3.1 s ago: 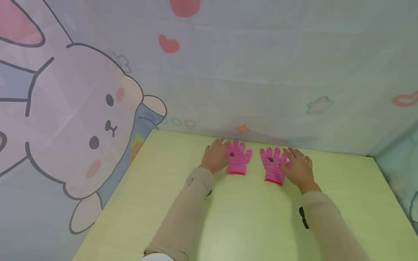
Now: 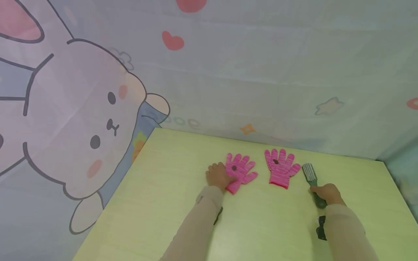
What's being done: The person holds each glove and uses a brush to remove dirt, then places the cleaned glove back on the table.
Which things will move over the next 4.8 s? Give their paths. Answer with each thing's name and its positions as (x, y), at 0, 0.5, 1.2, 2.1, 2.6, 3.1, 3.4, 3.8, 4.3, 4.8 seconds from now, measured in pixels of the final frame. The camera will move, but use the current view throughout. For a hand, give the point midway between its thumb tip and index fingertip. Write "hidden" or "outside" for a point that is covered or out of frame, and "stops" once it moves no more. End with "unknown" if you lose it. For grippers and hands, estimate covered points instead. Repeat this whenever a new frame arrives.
pink knit glove: (238, 172) (235, 173) (232, 176) (231, 177) (232, 172) (235, 162) (239, 161) (245, 162) (243, 164) (239, 158)
green brush with white bristles: (314, 185) (314, 187) (311, 186) (310, 184) (306, 181) (301, 169) (293, 161) (273, 161) (258, 163) (255, 158)
left hand: (227, 172) (227, 173) (226, 167) (222, 164) (225, 161) (228, 154) (233, 153) (236, 153) (235, 158) (233, 150)
right hand: (310, 186) (306, 186) (303, 187) (301, 187) (298, 181) (295, 173) (288, 166) (269, 166) (257, 168) (253, 159)

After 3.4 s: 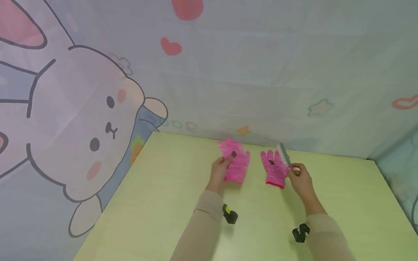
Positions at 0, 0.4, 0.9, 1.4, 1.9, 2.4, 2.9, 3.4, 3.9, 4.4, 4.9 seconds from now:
green brush with white bristles: (288, 160) (269, 160) (255, 162) (251, 158) (249, 158) (252, 159) (252, 160) (254, 160) (251, 163) (256, 161) (253, 165)
right hand: (283, 165) (265, 165) (253, 167) (249, 159) (247, 159) (248, 160) (249, 161) (251, 162) (249, 165) (252, 163) (249, 167)

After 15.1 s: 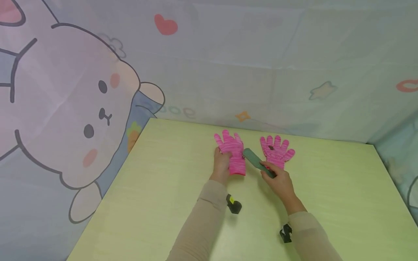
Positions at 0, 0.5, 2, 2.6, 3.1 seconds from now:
pink knit glove: (234, 152) (234, 152) (243, 153) (250, 156) (259, 166)
green brush with white bristles: (259, 162) (261, 163) (273, 152) (275, 145) (271, 143)
left hand: (225, 148) (223, 148) (233, 146) (238, 149) (246, 152)
right hand: (257, 165) (259, 165) (257, 160) (257, 153) (254, 153)

